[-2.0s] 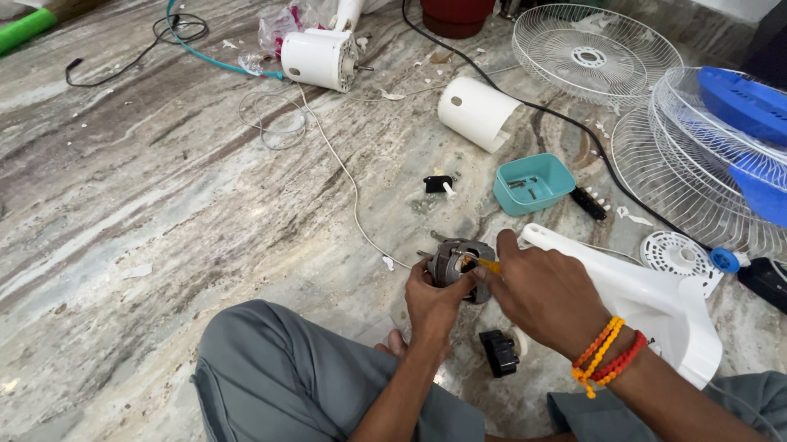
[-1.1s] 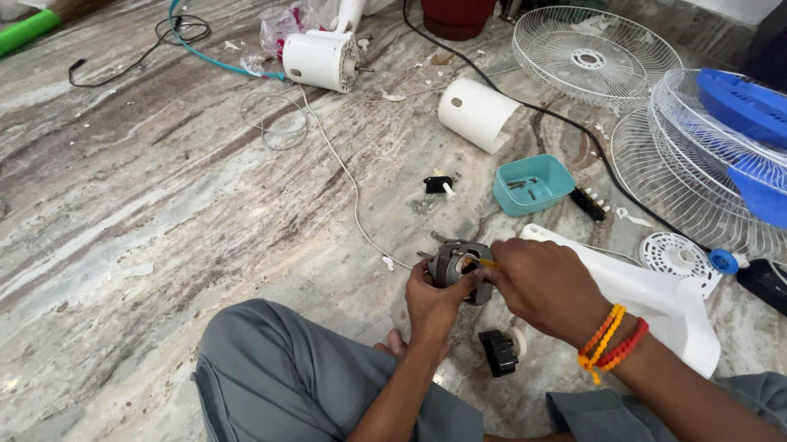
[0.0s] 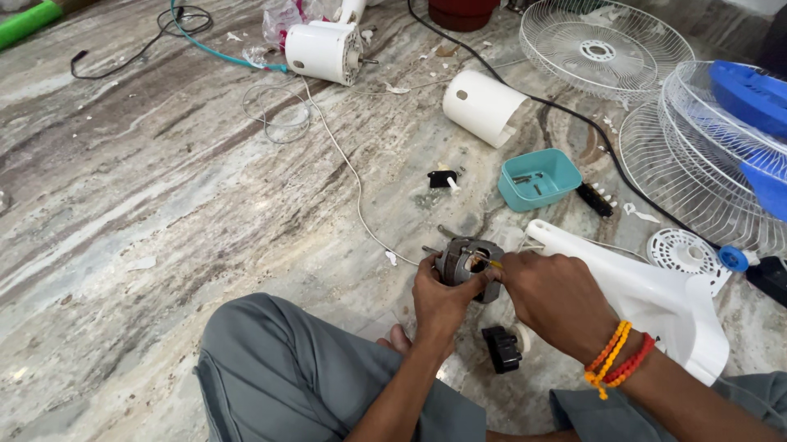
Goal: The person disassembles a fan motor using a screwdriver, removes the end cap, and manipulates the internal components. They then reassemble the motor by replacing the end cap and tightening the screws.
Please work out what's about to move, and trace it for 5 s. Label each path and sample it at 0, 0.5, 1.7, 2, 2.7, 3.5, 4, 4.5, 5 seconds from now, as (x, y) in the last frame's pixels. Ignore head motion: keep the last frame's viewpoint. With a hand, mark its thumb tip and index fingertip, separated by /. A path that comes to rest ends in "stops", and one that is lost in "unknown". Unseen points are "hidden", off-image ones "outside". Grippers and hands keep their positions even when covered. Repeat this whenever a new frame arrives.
right hand: (497, 278)/(517, 283) (501, 281)/(517, 278) (506, 271)/(518, 280) (514, 288)/(514, 278) (505, 282)/(522, 280) (506, 282)/(523, 282) (505, 275)/(513, 287) (509, 284)/(515, 282) (510, 269)/(512, 288)

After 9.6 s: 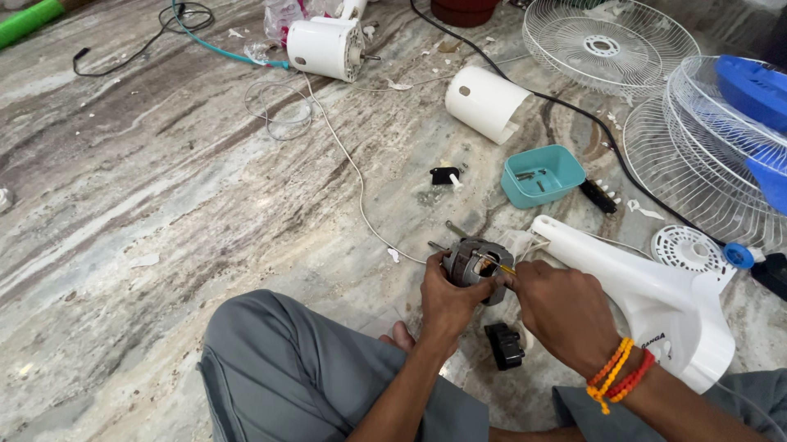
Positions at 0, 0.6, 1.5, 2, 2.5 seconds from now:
right hand: (511, 282)/(530, 289) (517, 288)/(528, 285) (516, 279)/(521, 281) (527, 287)/(535, 285) (514, 270)/(518, 296)

